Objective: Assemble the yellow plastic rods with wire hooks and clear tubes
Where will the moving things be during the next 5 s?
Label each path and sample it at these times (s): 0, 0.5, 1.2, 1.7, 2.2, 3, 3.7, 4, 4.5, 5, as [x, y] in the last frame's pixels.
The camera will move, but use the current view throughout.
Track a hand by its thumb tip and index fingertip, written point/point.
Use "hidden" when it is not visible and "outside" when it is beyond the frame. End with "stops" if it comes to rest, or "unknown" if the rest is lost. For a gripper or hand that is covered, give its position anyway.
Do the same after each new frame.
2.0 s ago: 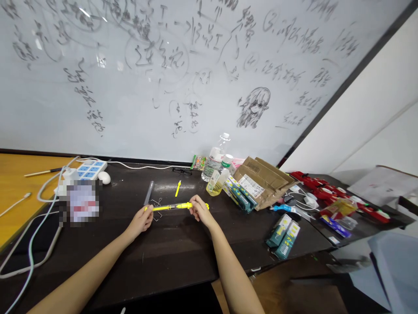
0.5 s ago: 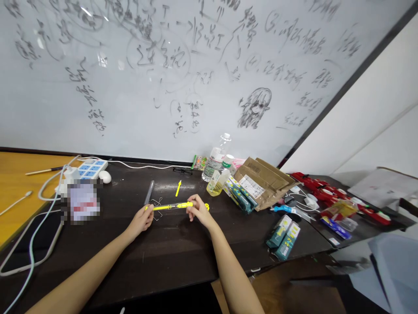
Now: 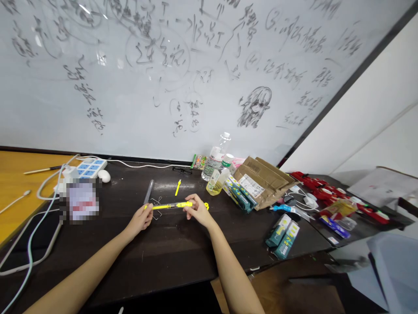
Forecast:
long yellow rod with clear tube: [170, 206] [170, 205] [174, 214] [174, 214] [174, 211] [172, 208] stops
left hand: [154, 204]/[150, 213] [155, 205]/[152, 214] [165, 222]/[163, 228] [165, 223]/[163, 228] [165, 221]/[163, 225] [158, 209]/[156, 202] [161, 212]/[161, 206] stops
right hand: [186, 208]/[188, 202] [187, 207]/[191, 202] [191, 203]/[190, 199] [191, 200]/[191, 199] [191, 199]/[196, 201] [186, 202]/[189, 200] stops

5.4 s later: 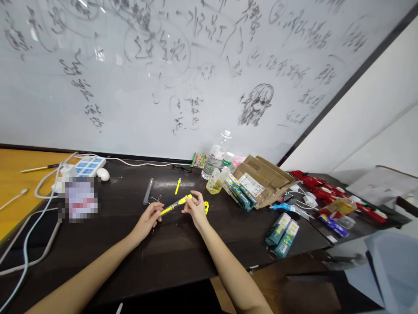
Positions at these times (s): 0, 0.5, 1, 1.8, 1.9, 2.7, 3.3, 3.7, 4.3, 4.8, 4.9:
long yellow rod with clear tube: [172, 207] [170, 206] [171, 213] [173, 213] [173, 213] [141, 216] [143, 220] [149, 225] [152, 229] stops
bent metal wire hook: [153, 210] [153, 210] [153, 210] [153, 210] [153, 210] [153, 210] [153, 206] [161, 209] [166, 212] [163, 213] [163, 215]
left hand: [162, 210]/[163, 206] [161, 208]/[159, 204] [167, 218]/[169, 216] [168, 219]/[171, 216] [168, 219]/[171, 216] [144, 200]/[145, 199] [147, 201]/[149, 202] [157, 207]/[158, 208] [162, 212]/[163, 211] stops
right hand: [188, 198]/[191, 197] [189, 197]/[188, 193] [190, 197]/[187, 196] [189, 198]/[184, 195] [189, 198]/[184, 195] [160, 215]/[159, 211] [158, 215]/[160, 213] [164, 216]/[168, 211] [167, 210]/[169, 213] [166, 211]/[163, 213] [166, 210]/[164, 212]

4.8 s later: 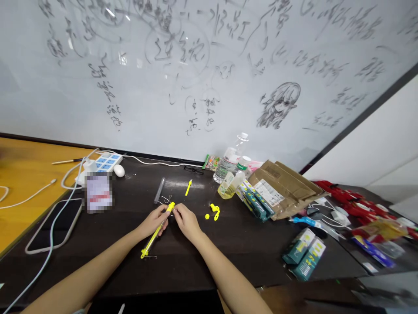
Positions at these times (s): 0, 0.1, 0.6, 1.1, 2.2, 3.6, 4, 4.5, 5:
long yellow rod with clear tube: [159, 229] [159, 228] [157, 231] [157, 233] [160, 231] [158, 233] [160, 233] [160, 237] [162, 233]
left hand: [172, 211]/[172, 212] [172, 212]/[172, 213] [173, 212]/[172, 214] [174, 214]/[172, 220] [173, 214]/[173, 213] [174, 217]/[172, 218] [174, 215]/[175, 208] [174, 218]/[177, 206] [174, 216]/[175, 203]

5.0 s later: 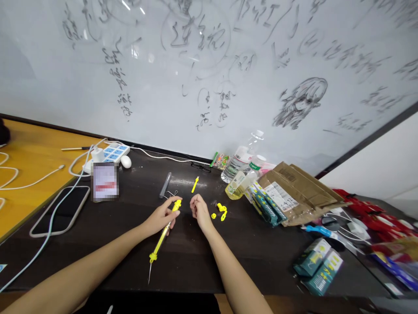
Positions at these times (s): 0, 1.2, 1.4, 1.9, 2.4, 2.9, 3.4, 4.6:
left hand: [180, 212]/[181, 199] [179, 211]/[182, 199] [179, 211]/[180, 199] [178, 209]/[180, 203] [180, 208]/[174, 210] [178, 206]/[172, 209] [177, 206]/[172, 208] [181, 209]/[174, 212]
right hand: [194, 201]/[191, 204] [181, 207]/[181, 209] [187, 207]/[187, 207] [183, 210]/[180, 208] [185, 209]/[181, 207] [187, 206]/[181, 203] [186, 207]/[184, 208] [184, 208]/[183, 212]

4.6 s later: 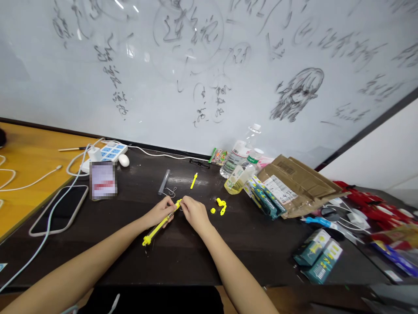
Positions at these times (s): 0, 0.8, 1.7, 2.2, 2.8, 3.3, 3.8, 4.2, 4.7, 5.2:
bent metal wire hook: hidden hidden [181, 196] [180, 196] [181, 196] [184, 198] [185, 199] [185, 201] [185, 201] [190, 198]
left hand: [180, 205]/[173, 207] [182, 205]/[175, 210] [178, 199]/[176, 208] [179, 202]/[179, 215] [178, 200]/[178, 211] [177, 201]/[177, 215] [176, 199]/[179, 213] [177, 200]/[170, 217] [176, 201]/[175, 216] [181, 206]/[179, 212]
right hand: [182, 204]/[182, 208] [183, 210]/[178, 208] [177, 203]/[185, 201] [179, 206]/[181, 200] [178, 205]/[181, 198] [179, 208]/[180, 198] [180, 206]/[179, 196] [179, 208]/[178, 194] [181, 205]/[178, 194] [185, 196]/[188, 197]

